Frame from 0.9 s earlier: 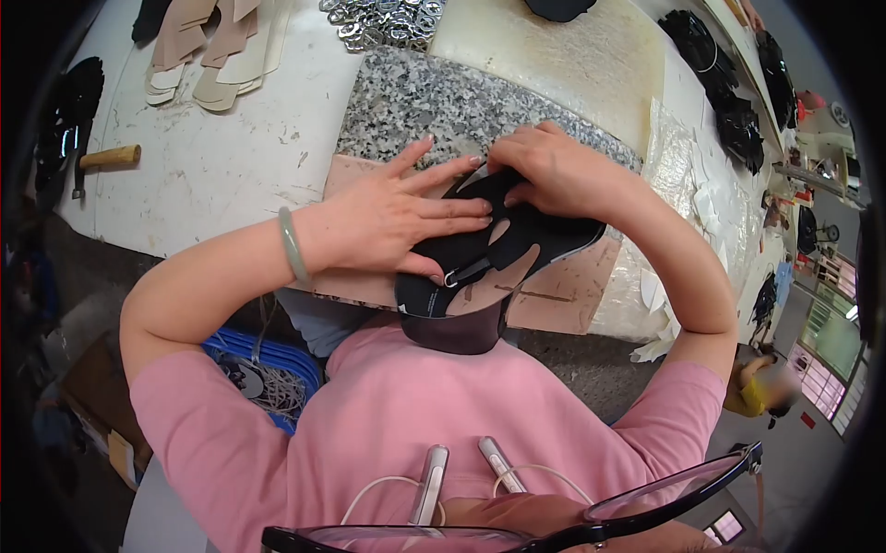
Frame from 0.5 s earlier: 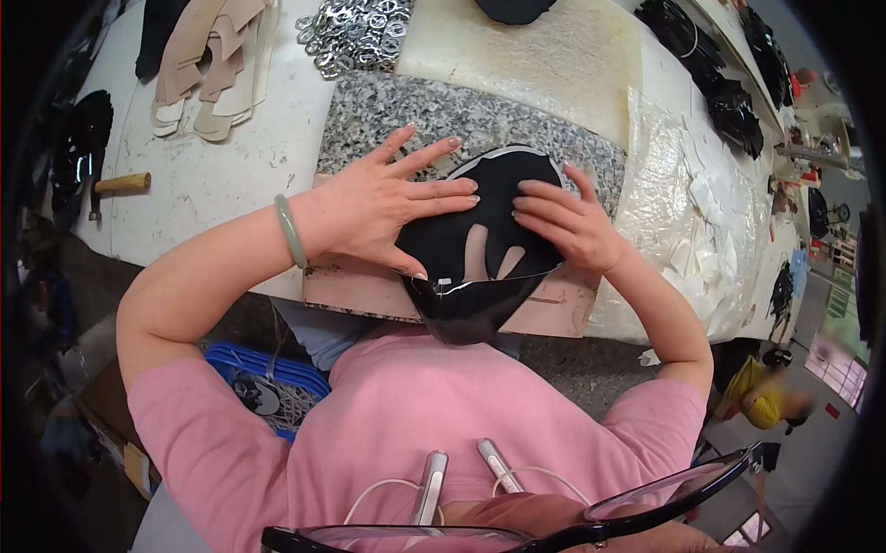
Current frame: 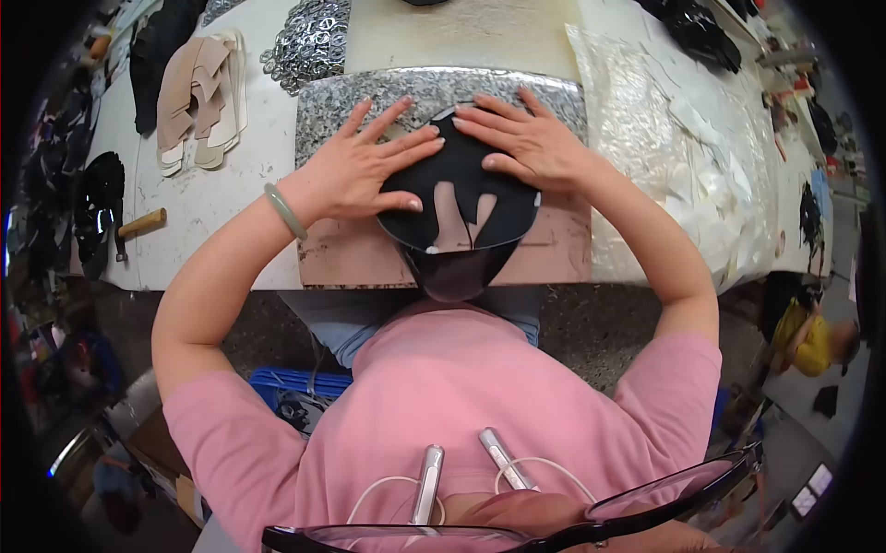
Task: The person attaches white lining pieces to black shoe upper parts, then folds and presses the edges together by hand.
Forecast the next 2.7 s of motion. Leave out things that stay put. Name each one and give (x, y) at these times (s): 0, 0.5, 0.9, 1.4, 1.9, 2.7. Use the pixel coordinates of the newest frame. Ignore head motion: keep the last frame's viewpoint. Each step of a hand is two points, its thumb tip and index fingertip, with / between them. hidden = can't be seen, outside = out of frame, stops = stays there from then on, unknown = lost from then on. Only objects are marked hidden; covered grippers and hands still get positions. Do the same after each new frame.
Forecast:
black shoe upper: (458, 205) (467, 207) (468, 204) (494, 274) (433, 219) (442, 289)
left hand: (419, 204)/(437, 139) (449, 196)/(442, 134) (430, 232)/(449, 153) (421, 268)/(445, 260) (391, 223)/(397, 196) (313, 271)/(401, 240)
right hand: (486, 163)/(464, 121) (488, 238)/(473, 202) (445, 282)/(460, 230) (624, 230)/(553, 224) (473, 251)/(480, 209) (458, 339)/(464, 323)

